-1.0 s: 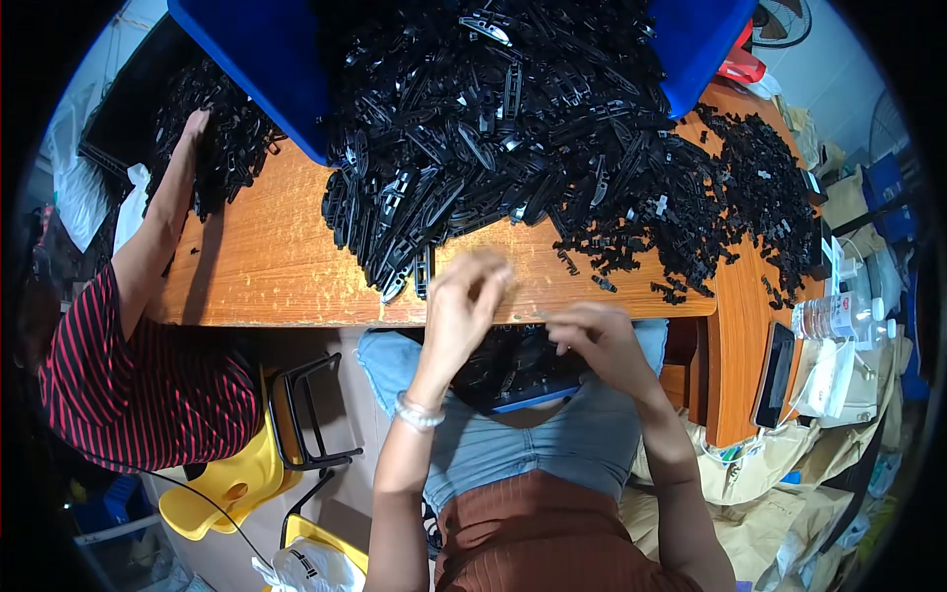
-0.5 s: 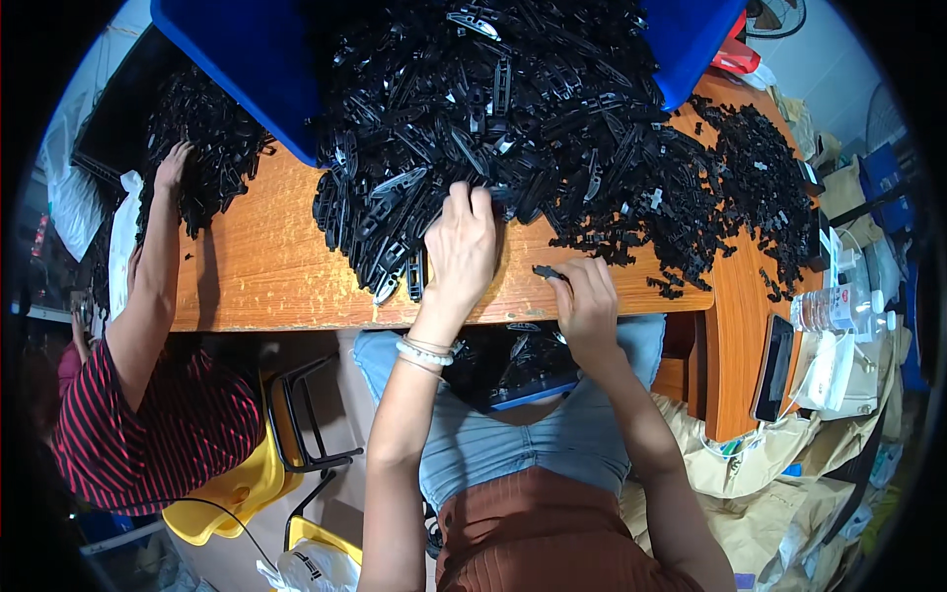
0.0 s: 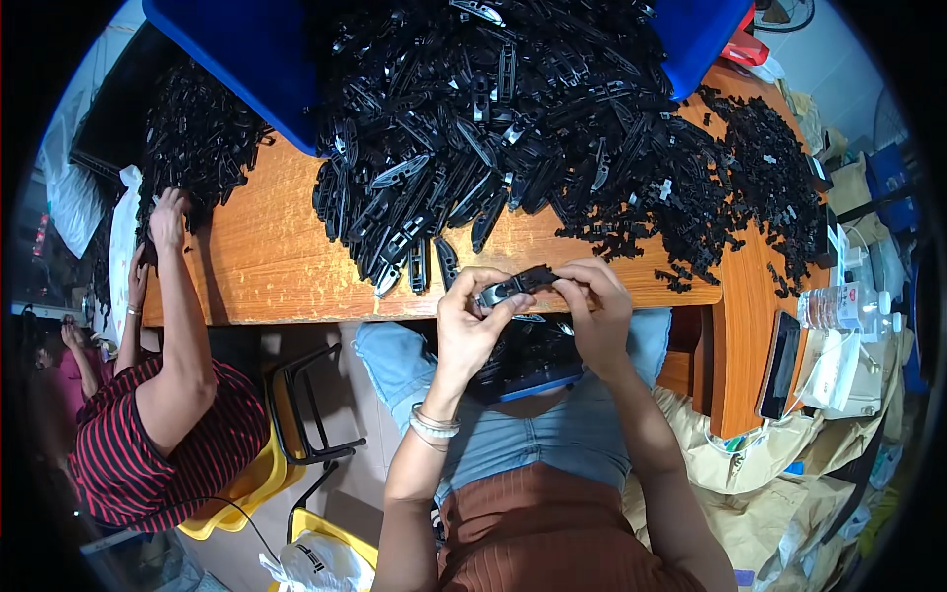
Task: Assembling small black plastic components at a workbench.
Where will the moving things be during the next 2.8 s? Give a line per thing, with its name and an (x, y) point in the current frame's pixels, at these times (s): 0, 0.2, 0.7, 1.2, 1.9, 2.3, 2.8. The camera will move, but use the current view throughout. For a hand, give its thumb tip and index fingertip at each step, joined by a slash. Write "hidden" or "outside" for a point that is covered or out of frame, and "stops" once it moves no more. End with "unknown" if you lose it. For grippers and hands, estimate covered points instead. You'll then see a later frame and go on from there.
long black plastic housing: (513, 286) (525, 288) (517, 312) (533, 346) hidden hidden hidden
long black plastic housing: (447, 262) (447, 262) (447, 262) (447, 262) (517, 300) (536, 334) (526, 338)
small black plastic clip: (602, 269) (602, 269) (602, 269) (602, 269) (578, 301) (545, 306) hidden
left hand: (514, 293)/(504, 280) (513, 309)/(505, 279) (532, 320)/(528, 299) (515, 341)/(521, 327) (506, 317)/(505, 291) (523, 343)/(521, 311) (539, 350)/(538, 320)
right hand: (562, 280)/(563, 268) (550, 284)/(545, 276) (558, 305)/(553, 296) (547, 349)/(543, 331) (584, 292)/(573, 276) (563, 318)/(558, 300) (566, 335)/(557, 322)

